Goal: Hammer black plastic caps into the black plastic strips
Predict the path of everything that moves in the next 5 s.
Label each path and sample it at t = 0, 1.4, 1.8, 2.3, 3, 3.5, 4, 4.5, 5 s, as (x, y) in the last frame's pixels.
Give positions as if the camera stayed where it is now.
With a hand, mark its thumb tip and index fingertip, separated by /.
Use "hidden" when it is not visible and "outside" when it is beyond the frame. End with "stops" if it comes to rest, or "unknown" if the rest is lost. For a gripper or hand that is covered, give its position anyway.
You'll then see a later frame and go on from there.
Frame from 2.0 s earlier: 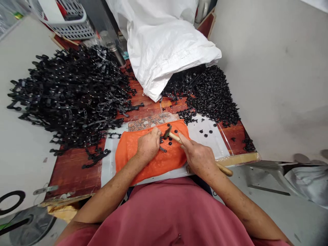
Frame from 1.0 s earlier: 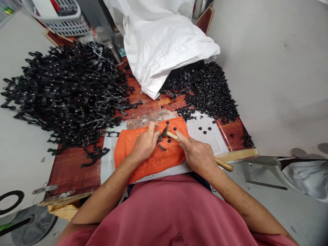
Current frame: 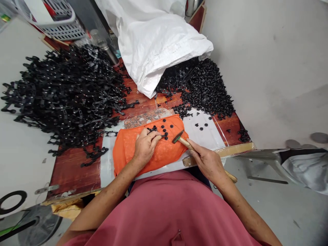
small hammer with wooden handle: (188, 145) (180, 140) (183, 137) (185, 143) (185, 144) (185, 144) (187, 139) (180, 140) (187, 143)
black plastic strip: (154, 133) (153, 133) (154, 135) (154, 133) (154, 134) (155, 134) (154, 135) (155, 140) (152, 138)
left hand: (159, 135)/(161, 136) (160, 138)/(160, 137) (160, 138)/(160, 138) (158, 137)/(160, 137) (159, 137)/(160, 138) (160, 138)/(160, 138) (160, 139)/(160, 138) (151, 141)/(157, 135) (151, 142)/(150, 143)
right hand: (192, 151)/(188, 139) (188, 146)/(181, 134) (189, 145)/(183, 132) (190, 149)/(184, 137) (188, 150)/(184, 138) (190, 149)/(185, 137) (189, 146)/(183, 133) (187, 147)/(180, 135) (192, 150)/(187, 137)

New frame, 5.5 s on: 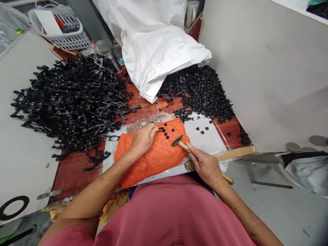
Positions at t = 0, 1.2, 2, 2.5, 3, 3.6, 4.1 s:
small hammer with wooden handle: (187, 148) (188, 145) (176, 131) (183, 130) (188, 142) (188, 142) (180, 134)
left hand: (156, 128)/(156, 132) (159, 129)/(156, 132) (159, 130)/(158, 133) (157, 129)/(158, 132) (160, 133)/(159, 137) stops
right hand: (192, 155)/(187, 142) (193, 151)/(188, 139) (183, 136)/(178, 125) (187, 137)/(182, 124) (192, 149)/(188, 138) (192, 149)/(188, 138) (186, 141)/(180, 129)

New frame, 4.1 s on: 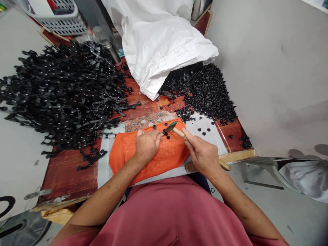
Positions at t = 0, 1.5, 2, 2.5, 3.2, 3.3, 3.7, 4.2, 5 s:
small hammer with wooden handle: (182, 135) (189, 146) (190, 145) (191, 146) (195, 145) (195, 145) (200, 144) (188, 138) (190, 150)
black plastic strip: hidden hidden hidden (172, 89) (170, 96) (169, 98) (172, 98) (171, 136) (161, 142)
left hand: (161, 134)/(161, 136) (133, 83)/(134, 84) (173, 96)/(170, 96) (175, 92)/(170, 95) (175, 93)/(171, 98) (171, 97)/(169, 98) (184, 87)/(179, 84) (173, 134)/(172, 129) (162, 141)/(159, 147)
right hand: (188, 142)/(183, 129) (195, 153)/(190, 141) (195, 152)/(190, 140) (196, 152)/(190, 141) (196, 152)/(191, 143) (196, 152)/(191, 143) (200, 151)/(195, 150) (182, 147)/(182, 147) (197, 158)/(192, 147)

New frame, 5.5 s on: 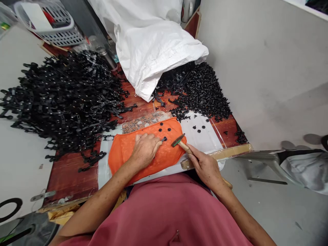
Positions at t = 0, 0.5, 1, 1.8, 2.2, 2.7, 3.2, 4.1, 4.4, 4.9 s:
small hammer with wooden handle: (187, 148) (187, 148) (179, 142) (177, 143) (179, 142) (183, 146) (183, 146) (183, 135) (173, 131) (173, 132)
black plastic strip: (160, 141) (160, 141) (160, 141) (156, 149) (157, 144) (150, 128) (152, 129) stops
left hand: (161, 142)/(158, 147) (161, 142)/(158, 147) (162, 141)/(158, 147) (154, 149)/(161, 146) (156, 147)/(156, 149) (152, 127)/(150, 134) (153, 128)/(153, 135) stops
right hand: (191, 155)/(186, 144) (191, 155)/(186, 144) (188, 148)/(181, 137) (182, 150)/(176, 139) (185, 149)/(179, 137) (189, 152)/(183, 141) (189, 152)/(184, 141) (188, 142)/(183, 130) (180, 137)/(174, 125) (179, 138)/(173, 125)

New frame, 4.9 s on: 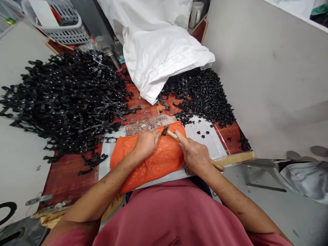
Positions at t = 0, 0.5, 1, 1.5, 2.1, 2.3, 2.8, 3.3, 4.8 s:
small hammer with wooden handle: (177, 137) (185, 142) (185, 144) (188, 138) (175, 138) (161, 136) (163, 138) (176, 137) (190, 150)
black plastic strip: (158, 134) (157, 133) (158, 138) (156, 136) (143, 137) (135, 144) (137, 151) (151, 143) (160, 141)
left hand: (159, 134)/(157, 137) (157, 133)/(158, 140) (160, 139)/(158, 144) (156, 138)/(155, 143) (144, 135)/(146, 141) (135, 141)/(138, 147) (138, 151)/(141, 158) (153, 144)/(152, 152) (162, 142)/(160, 148)
right hand: (183, 144)/(178, 130) (190, 150)/(185, 137) (190, 152)/(185, 138) (191, 145)/(187, 131) (177, 144)/(173, 137) (164, 137)/(163, 138) (165, 140)/(164, 140) (176, 143)/(175, 142) (193, 157)/(190, 152)

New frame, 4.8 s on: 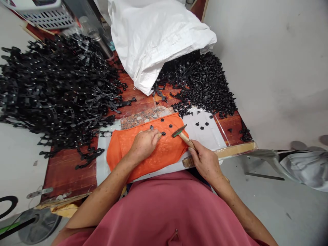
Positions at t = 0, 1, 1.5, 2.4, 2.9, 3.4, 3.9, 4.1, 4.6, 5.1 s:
small hammer with wooden handle: (188, 141) (186, 138) (179, 136) (185, 132) (184, 139) (185, 140) (184, 139) (186, 135) (178, 137) (178, 136)
right hand: (192, 148)/(188, 144) (190, 145)/(186, 134) (188, 142)/(182, 130) (191, 140)/(186, 124) (190, 146)/(185, 133) (190, 147)/(186, 134) (191, 146)/(185, 133) (191, 143)/(185, 127) (187, 144)/(179, 130) (186, 144)/(178, 129)

